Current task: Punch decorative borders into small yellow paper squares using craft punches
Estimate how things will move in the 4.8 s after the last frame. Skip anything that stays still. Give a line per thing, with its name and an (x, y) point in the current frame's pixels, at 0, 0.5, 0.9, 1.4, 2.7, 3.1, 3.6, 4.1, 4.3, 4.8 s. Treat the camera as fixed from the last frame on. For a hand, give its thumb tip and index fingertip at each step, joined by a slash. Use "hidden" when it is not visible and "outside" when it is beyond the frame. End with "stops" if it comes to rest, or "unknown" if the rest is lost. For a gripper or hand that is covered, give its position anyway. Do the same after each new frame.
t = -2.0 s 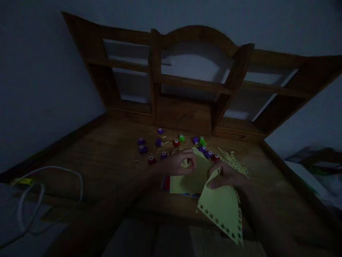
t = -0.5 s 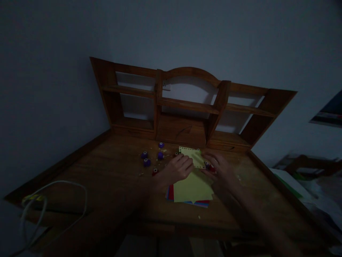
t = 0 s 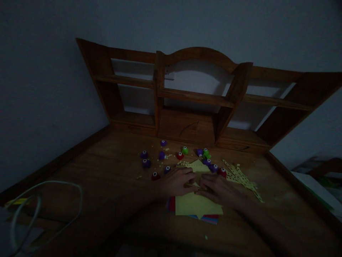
left hand: (197, 190)/(193, 185) (196, 188)/(192, 189) (195, 187)/(191, 189) (195, 187)/(193, 187) (188, 207)/(202, 193) (182, 209)/(197, 193) (187, 206)/(205, 194) (179, 205)/(194, 195) (178, 207)/(192, 195) (176, 206)/(193, 195)
right hand: (201, 192)/(205, 191) (205, 187)/(206, 190) (205, 186)/(205, 189) (203, 186)/(205, 189) (208, 210)/(199, 190) (218, 205)/(209, 188) stops

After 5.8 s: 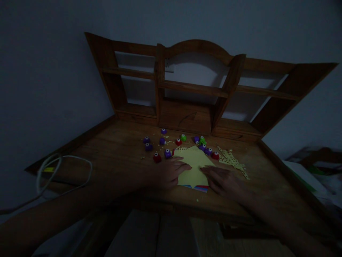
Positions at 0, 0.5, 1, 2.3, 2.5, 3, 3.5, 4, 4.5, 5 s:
small yellow paper square with punched borders: (193, 160) (191, 159) (185, 157) (181, 159) (182, 159) (183, 159) (184, 159) stops
left hand: (179, 178)/(194, 169) (167, 179)/(181, 169) (183, 156)/(183, 154) (184, 164)/(183, 157) (183, 164)/(183, 157) (183, 164)/(183, 157) (183, 164)/(183, 157) (183, 164)/(183, 157) (183, 164)/(183, 157) (185, 165)/(183, 157)
right hand: (212, 180)/(202, 170) (212, 179)/(204, 172) (191, 164)/(190, 160) (184, 167)/(183, 167) (185, 166)/(184, 167) (186, 167)/(185, 166) (189, 167)/(187, 165) (189, 167)/(187, 166) (192, 170)/(189, 168) (192, 169)/(187, 167)

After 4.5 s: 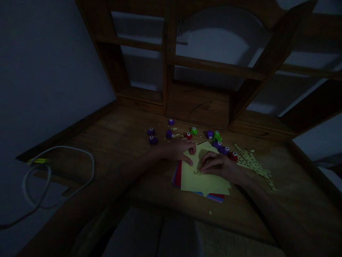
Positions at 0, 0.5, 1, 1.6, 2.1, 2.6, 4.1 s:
small yellow paper square with punched borders: (197, 161) (198, 159) (199, 157) (199, 158) (198, 157) (199, 159) (205, 158)
yellow punched paper strip: (197, 171) (195, 169) (198, 170) (198, 175) (196, 173) (200, 171) (204, 177)
left hand: (194, 165)/(194, 156) (197, 167)/(194, 156) (196, 167)/(194, 155) (196, 167)/(194, 156) (196, 166)/(194, 156) (197, 167)/(194, 156) (195, 167)/(210, 170)
right hand: (206, 175)/(201, 170) (205, 173)/(199, 169) (207, 175)/(199, 169) (210, 179)/(201, 173) (208, 175)/(200, 170) (209, 176)/(205, 174) (214, 174)/(211, 172)

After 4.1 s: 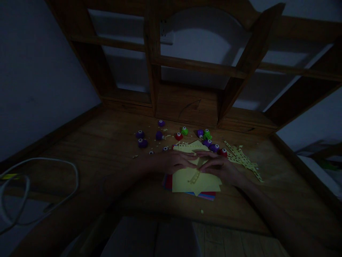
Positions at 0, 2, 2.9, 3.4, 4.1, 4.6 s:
yellow punched paper strip: (195, 176) (194, 175) (195, 173) (198, 179) (198, 178) (211, 151)
right hand: (204, 172)/(201, 171) (205, 173)/(203, 173) (210, 174)/(206, 171) (211, 173)/(208, 173) (213, 174)/(211, 174) (219, 156)/(219, 155)

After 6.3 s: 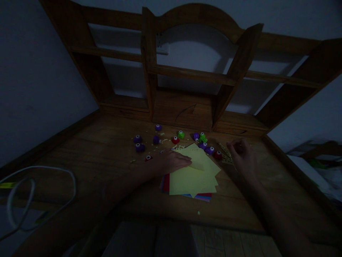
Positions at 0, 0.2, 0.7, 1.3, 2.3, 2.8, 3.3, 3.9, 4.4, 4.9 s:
small yellow paper square with punched borders: (195, 163) (195, 163) (193, 163) (187, 158) (191, 154) (192, 160) (192, 161) stops
left hand: (184, 166)/(192, 165) (184, 166)/(191, 166) (185, 171)/(190, 164) (182, 163)/(185, 162) (186, 158)/(186, 158) (189, 167)/(187, 163) (189, 170)/(185, 171) (188, 171)/(185, 173) (189, 172)/(185, 167) (190, 173)/(188, 167)
right hand: (230, 143)/(232, 146) (228, 144)/(229, 148) (228, 144)/(229, 147) (191, 168)/(186, 166) (198, 161)/(201, 152) (197, 165)/(198, 164) (195, 168)/(197, 169) stops

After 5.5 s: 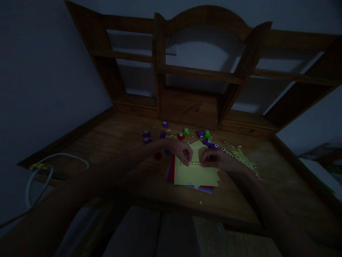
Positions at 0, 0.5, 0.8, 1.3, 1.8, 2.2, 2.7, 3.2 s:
left hand: (190, 160)/(189, 158) (187, 165)/(187, 163) (190, 166)/(189, 166) (189, 166)/(188, 165) (191, 166)/(196, 159) (192, 165)/(189, 164) (191, 165)/(189, 165) (190, 166)/(189, 159)

